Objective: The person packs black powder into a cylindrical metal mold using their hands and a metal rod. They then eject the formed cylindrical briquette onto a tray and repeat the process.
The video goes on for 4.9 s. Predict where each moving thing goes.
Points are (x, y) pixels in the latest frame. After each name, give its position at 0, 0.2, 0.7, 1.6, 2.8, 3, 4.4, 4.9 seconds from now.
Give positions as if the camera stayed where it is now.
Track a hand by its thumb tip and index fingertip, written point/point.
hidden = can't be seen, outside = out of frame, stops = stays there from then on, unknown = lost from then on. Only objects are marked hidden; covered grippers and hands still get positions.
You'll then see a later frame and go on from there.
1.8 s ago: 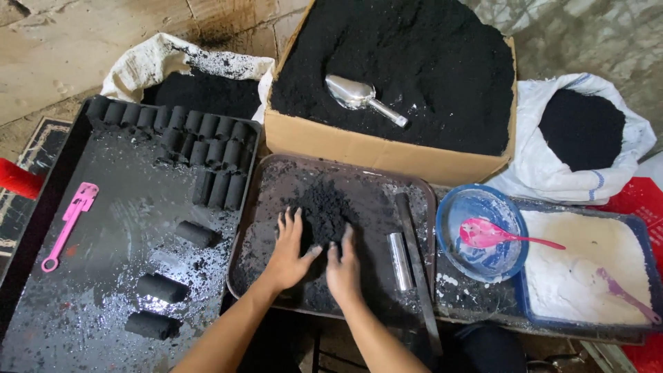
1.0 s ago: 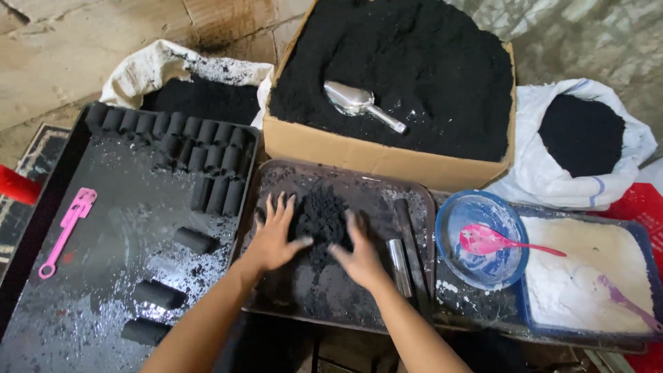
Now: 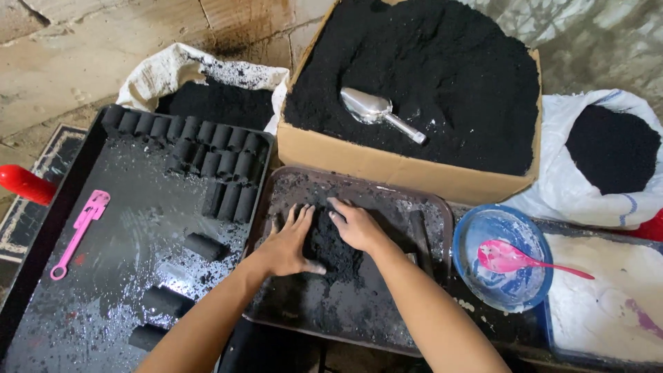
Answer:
cylindrical metal mold tube: (411, 260) (411, 260) (411, 260) (411, 260) (414, 285) (415, 288) (430, 364) (430, 349)
left hand: (331, 275)/(315, 208) (328, 283)/(312, 214) (316, 280)/(322, 222) (319, 260)/(305, 222) (319, 275)/(314, 244) (326, 280)/(326, 273) (382, 289)/(381, 290) (374, 282)/(376, 283)
right hand: (332, 212)/(330, 197) (328, 224)/(324, 209) (341, 270)/(331, 230) (348, 260)/(344, 227) (369, 277)/(370, 251) (404, 278)/(402, 266) (388, 326)/(406, 290) (431, 318)/(414, 302)

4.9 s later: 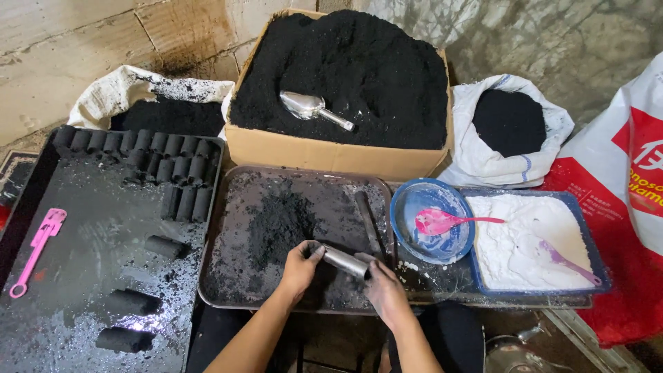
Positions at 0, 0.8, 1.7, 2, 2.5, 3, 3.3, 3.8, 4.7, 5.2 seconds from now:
cylindrical metal mold tube: (345, 262) (348, 259) (345, 251) stops
left hand: (323, 248)/(325, 249) (326, 246)/(326, 249) (341, 261)/(342, 235) (343, 258)/(342, 235) (327, 266)/(332, 245) (272, 249)/(278, 223) (266, 244)/(272, 226) (292, 251)/(296, 216) (276, 238)/(286, 228) (285, 231)/(297, 222)
right hand: (369, 266)/(355, 257) (370, 276)/(361, 258) (346, 263)/(347, 241) (347, 264)/(345, 240) (340, 262)/(345, 245) stops

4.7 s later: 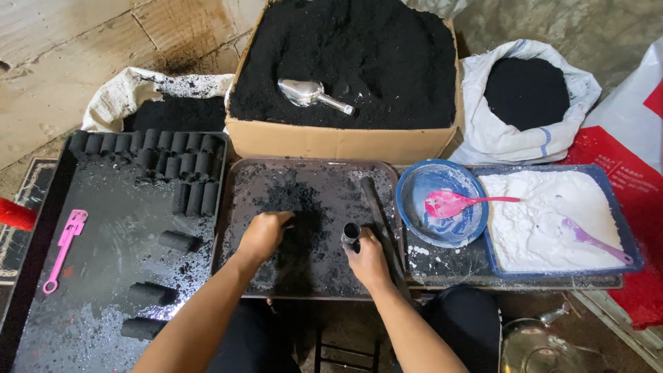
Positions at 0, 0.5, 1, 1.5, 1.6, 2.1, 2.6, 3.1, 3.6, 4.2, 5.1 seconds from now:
left hand: (282, 227)/(291, 217) (288, 220)/(300, 211) (328, 223)/(342, 222) (341, 223)/(341, 230) (343, 224)/(347, 228) (343, 220)/(355, 222) (350, 223)/(360, 226) (350, 223)/(347, 233) (350, 223)/(356, 229) (350, 228)/(367, 223) (306, 229)/(283, 202)

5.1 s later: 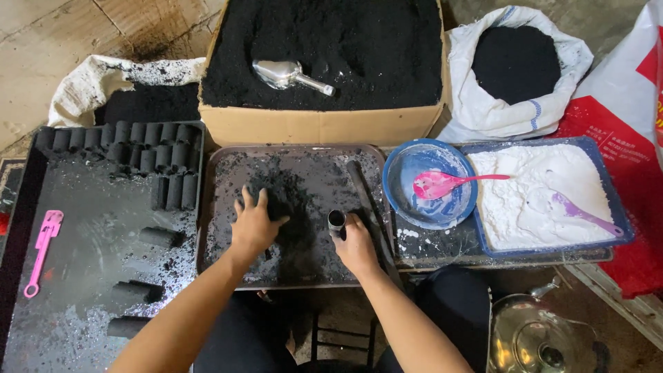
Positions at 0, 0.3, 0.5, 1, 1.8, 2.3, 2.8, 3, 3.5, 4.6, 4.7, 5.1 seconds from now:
left hand: (289, 218)/(264, 192) (277, 227)/(260, 206) (266, 230)/(262, 212) (272, 216)/(280, 205) (320, 207)/(327, 208) (325, 211)/(334, 213) (327, 210)/(330, 214) (332, 213)/(332, 216) (333, 220)/(340, 218) (306, 246)/(319, 223) (311, 252)/(323, 228) (281, 252)/(300, 239)

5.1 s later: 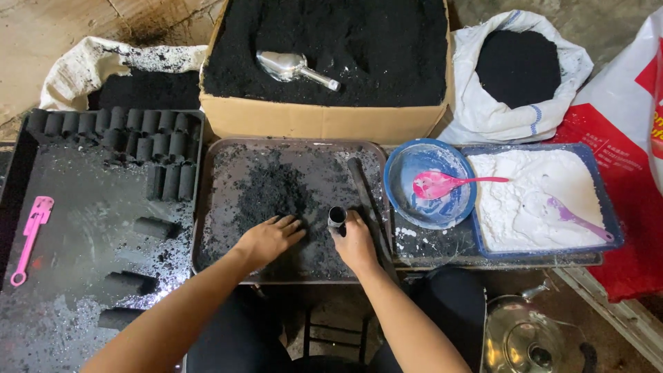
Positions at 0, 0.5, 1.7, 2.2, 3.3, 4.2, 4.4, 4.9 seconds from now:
left hand: (280, 247)/(299, 234) (287, 234)/(291, 227) (326, 202)/(327, 208) (329, 206)/(334, 210) (336, 209)/(352, 207) (340, 210)/(354, 212) (337, 210)/(346, 208) (279, 214)/(261, 195)

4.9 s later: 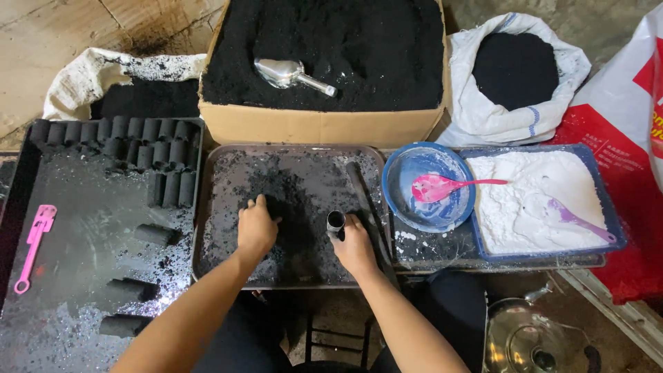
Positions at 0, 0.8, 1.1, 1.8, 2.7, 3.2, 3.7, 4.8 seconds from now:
left hand: (278, 219)/(260, 201) (261, 244)/(270, 228) (276, 225)/(294, 215) (324, 209)/(333, 210) (328, 214)/(338, 218) (325, 218)/(357, 214) (313, 216)/(311, 218) (284, 250)/(295, 246)

